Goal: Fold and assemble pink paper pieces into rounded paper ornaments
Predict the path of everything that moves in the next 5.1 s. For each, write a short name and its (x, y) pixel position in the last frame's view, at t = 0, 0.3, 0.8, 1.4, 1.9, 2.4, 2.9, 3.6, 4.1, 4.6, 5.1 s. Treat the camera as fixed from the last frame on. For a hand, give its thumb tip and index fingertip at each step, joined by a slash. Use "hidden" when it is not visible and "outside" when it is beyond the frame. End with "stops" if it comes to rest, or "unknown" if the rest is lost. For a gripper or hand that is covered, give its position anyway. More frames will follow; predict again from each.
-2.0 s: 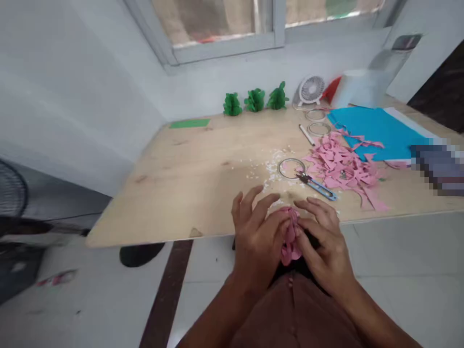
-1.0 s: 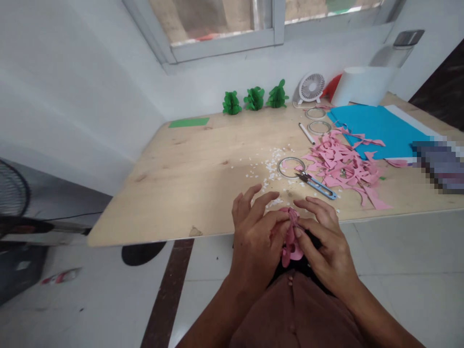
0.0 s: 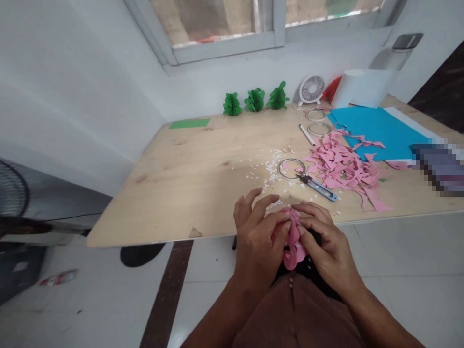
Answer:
pink paper ornament: (294, 239) (294, 239) (286, 223) (265, 160) (259, 143) (265, 142) (263, 144) (262, 148) (262, 148) (262, 152) (262, 153)
left hand: (284, 221)/(291, 221) (286, 220)/(292, 223) (277, 203)/(283, 204) (241, 155)/(247, 155) (244, 135)/(248, 134) (262, 151)/(264, 146) (257, 148)/(261, 144) (254, 147)/(256, 142) (259, 149)/(261, 146) (257, 149)/(259, 145) (256, 148)/(259, 145)
right hand: (298, 229)/(288, 223) (297, 231)/(287, 224) (291, 211)/(281, 205) (275, 152)/(270, 153) (268, 145)/(262, 139) (270, 146)/(267, 140) (268, 148)/(263, 143) (269, 146)/(263, 145) (266, 146)/(261, 145) (266, 148)/(262, 150) (264, 149)/(260, 151)

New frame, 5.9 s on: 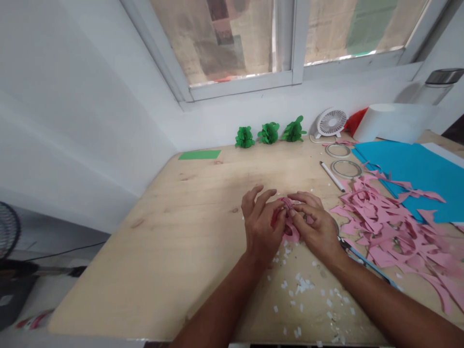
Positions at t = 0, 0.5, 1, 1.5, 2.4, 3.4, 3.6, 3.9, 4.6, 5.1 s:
pink paper ornament: (289, 218) (288, 218) (291, 210) (300, 203) (299, 203) (299, 203) (296, 204) (291, 205) (291, 207) (291, 202)
left hand: (280, 210)/(284, 205) (280, 210)/(284, 211) (288, 219)/(291, 219) (291, 228)/(300, 228) (290, 222)/(293, 231) (299, 222)/(296, 217) (291, 218)/(292, 216) (282, 212)/(287, 214) (282, 213)/(285, 205) (292, 217)/(296, 215)
right hand: (290, 211)/(284, 212) (289, 212)/(283, 212) (296, 204)/(290, 205) (310, 193)/(303, 195) (311, 193)/(304, 194) (310, 194)/(304, 194) (306, 197)/(300, 198) (299, 201)/(294, 200) stops

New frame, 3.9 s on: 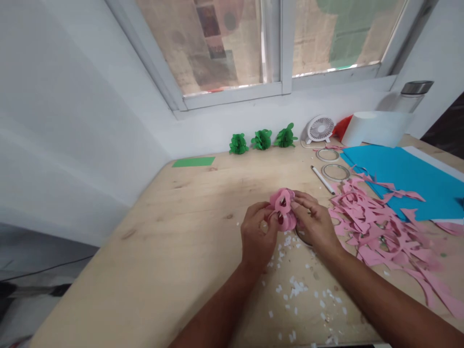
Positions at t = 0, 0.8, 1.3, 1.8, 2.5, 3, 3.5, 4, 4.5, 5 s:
left hand: (274, 216)/(278, 217) (274, 217)/(277, 209) (284, 221)/(287, 218) (287, 218)/(289, 218) (286, 217)/(288, 217) (289, 218)/(290, 220) (291, 219)/(292, 221) (291, 219)/(292, 219) (289, 225)/(292, 225) (286, 220)/(289, 220)

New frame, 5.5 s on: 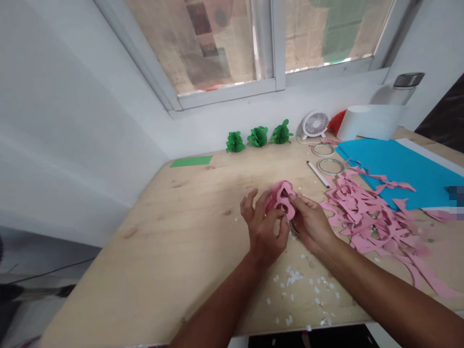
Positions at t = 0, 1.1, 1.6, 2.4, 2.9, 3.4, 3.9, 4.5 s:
pink paper ornament: (281, 200) (281, 209) (279, 205) (278, 207) (275, 211) stops
left hand: (281, 218)/(285, 219) (265, 211)/(262, 197) (278, 219)/(283, 216) (279, 215)/(282, 211) (268, 211)/(270, 203) (270, 212)/(270, 205) (271, 212)/(272, 205) (267, 211)/(271, 206)
right hand: (289, 195)/(288, 198) (287, 198)/(284, 200) (289, 196)/(285, 199) (283, 202)/(279, 200) (279, 205)/(274, 200) (279, 206)/(274, 200) (281, 204)/(278, 204) (281, 204)/(279, 207)

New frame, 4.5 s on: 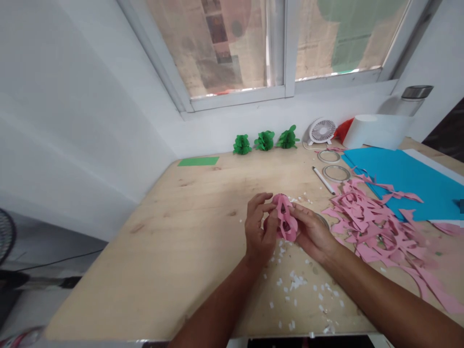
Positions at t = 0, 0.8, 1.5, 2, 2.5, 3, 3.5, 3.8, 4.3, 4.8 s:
pink paper ornament: (284, 217) (286, 212) (283, 211) (278, 209) (277, 209) (279, 211) (281, 212) (282, 211) (277, 210) (275, 209)
left hand: (274, 213)/(278, 209) (288, 221)/(291, 217) (281, 219)/(287, 208) (277, 215)/(281, 204) (274, 215)/(279, 203) (277, 216)/(280, 207) (282, 219)/(284, 212) (285, 217)/(286, 215) (279, 213)/(279, 210) (280, 214)/(282, 210)
right hand: (288, 208)/(285, 210) (291, 206)/(291, 209) (288, 209)/(285, 204) (286, 210)/(293, 190) (287, 213)/(278, 206) (284, 211)/(281, 214) (287, 208)/(284, 211) (288, 207)/(282, 206) (283, 214)/(278, 206) (284, 212)/(278, 208)

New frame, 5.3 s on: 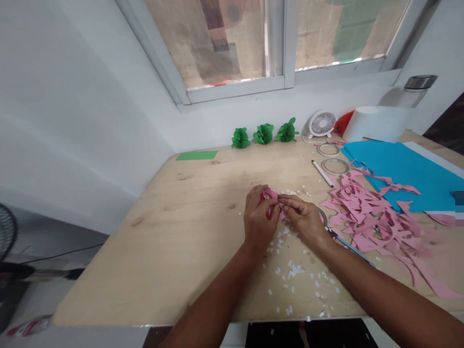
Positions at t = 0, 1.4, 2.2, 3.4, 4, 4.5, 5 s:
left hand: (276, 204)/(279, 203) (277, 205)/(281, 204) (279, 206)/(282, 204) (277, 206)/(282, 208) (271, 207)/(275, 206) (244, 191)/(249, 194) (265, 201)/(267, 185)
right hand: (282, 207)/(274, 202) (284, 205)/(276, 202) (283, 206)/(275, 202) (284, 206)/(273, 202) (285, 202)/(279, 196) (287, 201)/(282, 195) (289, 200)/(284, 193)

